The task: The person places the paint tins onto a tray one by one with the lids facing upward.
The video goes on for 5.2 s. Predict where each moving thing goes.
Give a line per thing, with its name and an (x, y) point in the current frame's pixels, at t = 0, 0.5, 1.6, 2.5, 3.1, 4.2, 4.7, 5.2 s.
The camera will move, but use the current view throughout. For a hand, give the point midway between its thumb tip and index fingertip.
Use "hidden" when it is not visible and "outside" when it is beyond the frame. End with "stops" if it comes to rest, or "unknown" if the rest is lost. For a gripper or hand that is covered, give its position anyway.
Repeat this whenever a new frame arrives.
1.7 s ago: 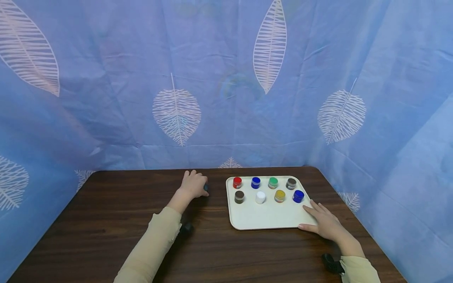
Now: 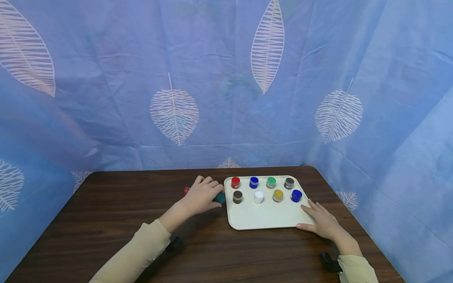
dark teal paint tin: (220, 198) (236, 200) (277, 203) (285, 212) stops
left hand: (227, 200) (244, 202) (286, 204) (293, 212) (294, 212) (275, 206) (254, 189) (225, 175)

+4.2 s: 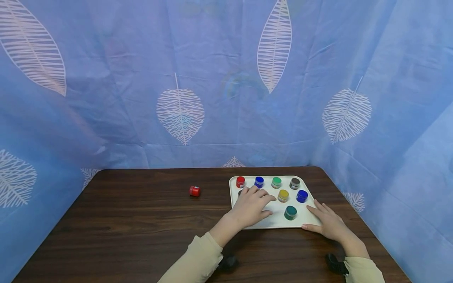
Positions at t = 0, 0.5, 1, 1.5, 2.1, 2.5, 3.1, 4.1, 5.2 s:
red paint tin: (195, 191) (195, 191) (195, 191) (195, 191) (195, 191) (195, 191) (197, 191) (215, 187) (249, 193)
left hand: (280, 206) (259, 189) (230, 175) (209, 175) (198, 185) (199, 190) (200, 194) (223, 187) (258, 193)

